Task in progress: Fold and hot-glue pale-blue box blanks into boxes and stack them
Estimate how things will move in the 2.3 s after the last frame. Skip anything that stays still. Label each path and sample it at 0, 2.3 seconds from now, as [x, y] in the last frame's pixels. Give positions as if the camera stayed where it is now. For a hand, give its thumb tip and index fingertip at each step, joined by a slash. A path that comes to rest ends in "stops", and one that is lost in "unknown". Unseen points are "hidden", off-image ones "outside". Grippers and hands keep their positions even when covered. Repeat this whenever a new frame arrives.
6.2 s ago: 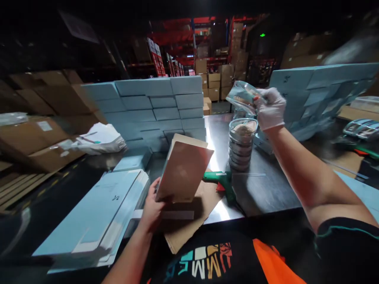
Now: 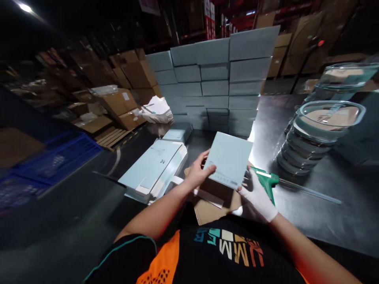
pale-blue cardboard box: [228, 164] [199, 139]
left hand: [215, 166]/[210, 151] [155, 157]/[142, 155]

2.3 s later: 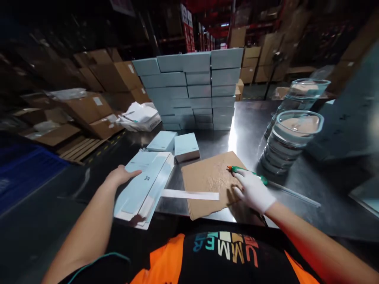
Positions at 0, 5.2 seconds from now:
green hot glue gun: [246, 174] [272, 177]
pale-blue cardboard box: [142, 181] [228, 235]
left hand: [139, 171]/[124, 171] [207, 190]/[202, 170]

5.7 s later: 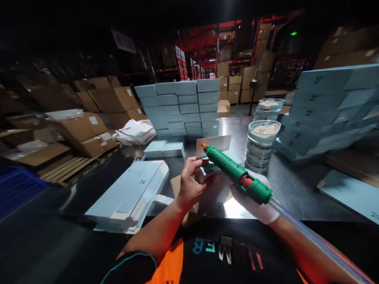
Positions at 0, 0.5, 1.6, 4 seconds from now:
green hot glue gun: [236, 172] [244, 168] [246, 197] hidden
pale-blue cardboard box: [212, 175] [211, 180] [220, 185] [214, 182]
left hand: [216, 176]/[207, 162] [204, 169]/[197, 160] [213, 184]/[214, 176] [207, 186]/[201, 175]
right hand: [228, 183]/[236, 186] [236, 165]/[234, 175] [234, 183]/[226, 177] unknown

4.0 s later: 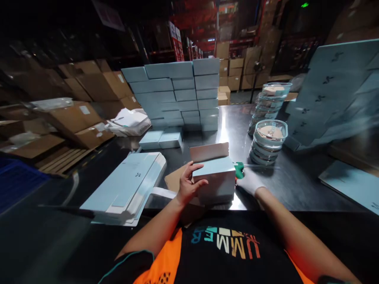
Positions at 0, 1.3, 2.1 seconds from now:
green hot glue gun: hidden [241, 174] [240, 165]
left hand: [206, 180]/[200, 168] [202, 168]/[199, 161] [202, 179]/[207, 172]

